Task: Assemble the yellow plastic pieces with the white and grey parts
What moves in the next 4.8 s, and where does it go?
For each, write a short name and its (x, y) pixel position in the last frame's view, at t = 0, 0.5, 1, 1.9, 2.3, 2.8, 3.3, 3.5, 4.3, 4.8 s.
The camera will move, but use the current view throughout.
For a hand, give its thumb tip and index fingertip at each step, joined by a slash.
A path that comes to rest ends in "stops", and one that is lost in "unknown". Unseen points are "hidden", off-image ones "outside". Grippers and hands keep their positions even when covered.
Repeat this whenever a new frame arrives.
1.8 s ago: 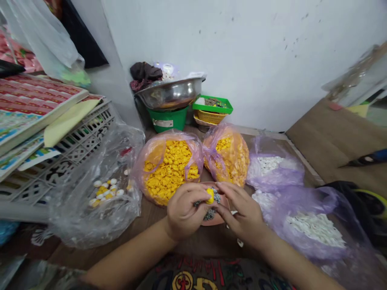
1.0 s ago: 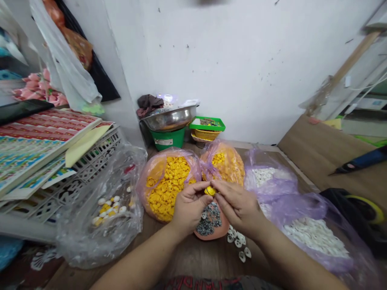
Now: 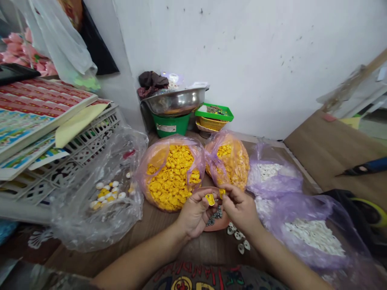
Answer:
yellow plastic shell half: (210, 200) (206, 201) (199, 201) (210, 218) (212, 225) (228, 277) outside (204, 289) (229, 246) (224, 246)
yellow plastic shell half: (222, 193) (229, 199) (227, 202) (221, 208) hidden hidden hidden hidden hidden hidden
left hand: (210, 199)/(211, 191) (212, 206)/(212, 197) (203, 199)/(200, 196) (211, 217)/(214, 213) (214, 216)/(213, 218) (229, 264)/(229, 256) outside/(200, 289) outside/(196, 276) (231, 240)/(230, 237) (226, 242)/(224, 238)
right hand: (223, 194)/(219, 187) (221, 196)/(219, 201) (212, 213)/(210, 215) (209, 209)/(212, 216) (214, 214)/(213, 219) (229, 261)/(228, 273) (200, 285)/outside (193, 282)/(192, 288) (231, 237)/(222, 239) (228, 236)/(219, 239)

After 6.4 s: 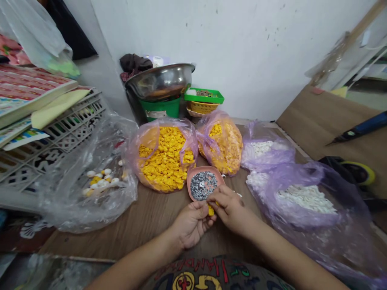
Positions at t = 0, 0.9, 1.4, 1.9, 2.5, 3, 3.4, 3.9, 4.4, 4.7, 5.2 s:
yellow plastic shell half: (211, 211) (208, 206) (207, 204) (208, 205) (205, 203) (204, 204) (203, 203) (202, 207) (206, 215) (203, 207) (212, 216)
yellow plastic shell half: hidden (222, 196) (217, 196) (210, 201) (206, 201) (208, 198) (204, 200) (203, 204) (207, 212) (204, 204) (212, 213)
left hand: (211, 205)/(212, 204) (208, 203)/(208, 198) (208, 203)/(206, 197) (209, 206)/(204, 198) (206, 205)/(202, 198) (207, 204)/(203, 197) (207, 204)/(203, 197) (207, 210)/(202, 196) (209, 219)/(202, 212) (211, 213)/(204, 201) (210, 214)/(215, 203)
right hand: (212, 201)/(206, 204) (214, 196)/(208, 192) (215, 201)/(213, 187) (215, 201)/(208, 197) (211, 202)/(203, 201) (210, 199)/(205, 196) (209, 201)/(203, 200) (207, 208)/(200, 203) (211, 214)/(201, 210) (212, 217)/(200, 202) (209, 218)/(204, 215)

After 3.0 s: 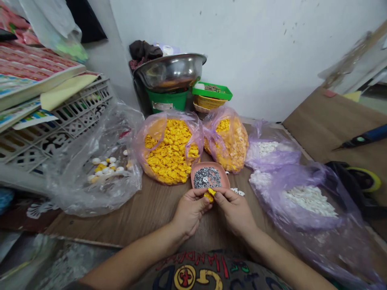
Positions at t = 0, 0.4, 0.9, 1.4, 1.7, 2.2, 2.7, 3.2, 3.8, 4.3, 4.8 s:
yellow plastic shell half: (208, 197) (207, 196) (206, 200) (210, 208) (208, 200) (216, 209) (224, 216) (232, 217) (229, 220) (229, 205) (235, 210)
yellow plastic shell half: (212, 192) (209, 194) (207, 197) (211, 205) (209, 197) (217, 206) (224, 214) (233, 214) (231, 217) (231, 202) (237, 207)
left hand: (211, 197)/(207, 191) (211, 197)/(206, 191) (212, 203)/(206, 190) (214, 212)/(206, 204) (216, 206)/(209, 194) (214, 207)/(220, 196) (226, 224)/(238, 205) (236, 231)/(240, 200) (238, 232)/(243, 202) (232, 219)/(231, 189) (233, 224)/(233, 194)
right hand: (214, 193)/(209, 189) (213, 195)/(207, 194) (211, 202)/(204, 196) (215, 207)/(206, 202) (216, 210)/(206, 194) (213, 211)/(208, 208) (224, 219)/(216, 219) (238, 226)/(219, 212) (232, 221)/(219, 216) (228, 207)/(222, 199) (231, 210)/(227, 203)

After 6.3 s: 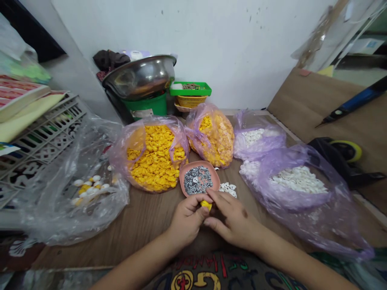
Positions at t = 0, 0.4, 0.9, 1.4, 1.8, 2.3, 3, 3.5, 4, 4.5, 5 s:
yellow plastic shell half: (206, 207) (205, 211) (206, 210) (209, 213) (208, 213) (204, 205) (200, 201) (189, 195) (193, 194) (197, 191) (198, 187)
yellow plastic shell half: (207, 204) (206, 209) (206, 206) (209, 210) (209, 210) (205, 201) (202, 199) (205, 191) (207, 185) (214, 190) (215, 189)
left hand: (212, 208)/(213, 204) (210, 210)/(213, 213) (213, 213)/(214, 202) (217, 221)/(205, 209) (217, 219)/(208, 208) (211, 209)/(208, 197) (206, 205)/(199, 191) (196, 194)/(188, 188) (191, 188)/(192, 178) (192, 178)/(197, 174) (194, 175)/(198, 171)
right hand: (207, 219)/(203, 190) (205, 221)/(201, 196) (216, 216)/(205, 190) (218, 215)/(205, 195) (218, 212)/(205, 197) (214, 207)/(204, 194) (207, 206)/(199, 198) (195, 198)/(193, 197) (210, 183)/(208, 185) (216, 185)/(216, 181) (219, 180)/(216, 178)

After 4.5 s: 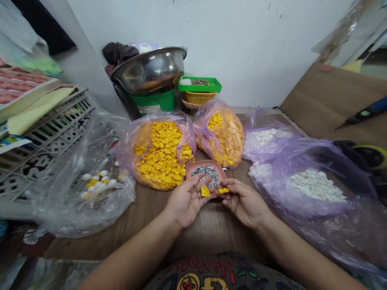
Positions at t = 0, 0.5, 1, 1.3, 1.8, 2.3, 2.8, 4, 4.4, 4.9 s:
yellow plastic shell half: (205, 191) (205, 187) (204, 186) (204, 186) (205, 188) (209, 199) hidden (209, 192) (205, 188) (210, 192)
left hand: (199, 177)/(205, 173) (201, 175)/(205, 170) (200, 175)/(203, 170) (200, 174)/(204, 170) (200, 174)/(205, 171) (201, 176)/(213, 178) (198, 179)/(210, 181) (216, 198)/(214, 186) (213, 188)/(214, 184) (211, 188)/(212, 187)
right hand: (225, 186)/(226, 183) (228, 181)/(225, 179) (238, 175)/(224, 174) (239, 175)/(223, 174) (238, 174)/(224, 175) (213, 197)/(205, 194) (208, 202)/(201, 204) (209, 183)/(211, 186) (208, 188)/(210, 192) (219, 185)/(214, 189)

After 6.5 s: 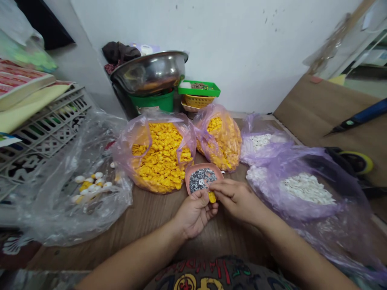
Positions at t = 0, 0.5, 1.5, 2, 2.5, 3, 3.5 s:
yellow plastic shell half: hidden (220, 189) (217, 190) (217, 191) (215, 190) (218, 192) (227, 179)
left hand: (213, 191)/(211, 191) (212, 190)/(214, 188) (210, 189)/(211, 186) (209, 189)/(211, 186) (209, 189)/(211, 186) (211, 191)/(214, 188) (205, 186)/(212, 191)
right hand: (218, 190)/(208, 188) (218, 192)/(217, 180) (217, 194)/(213, 182) (218, 191)/(214, 184) (220, 195)/(212, 188) (221, 194)/(212, 187) (226, 178)/(224, 183)

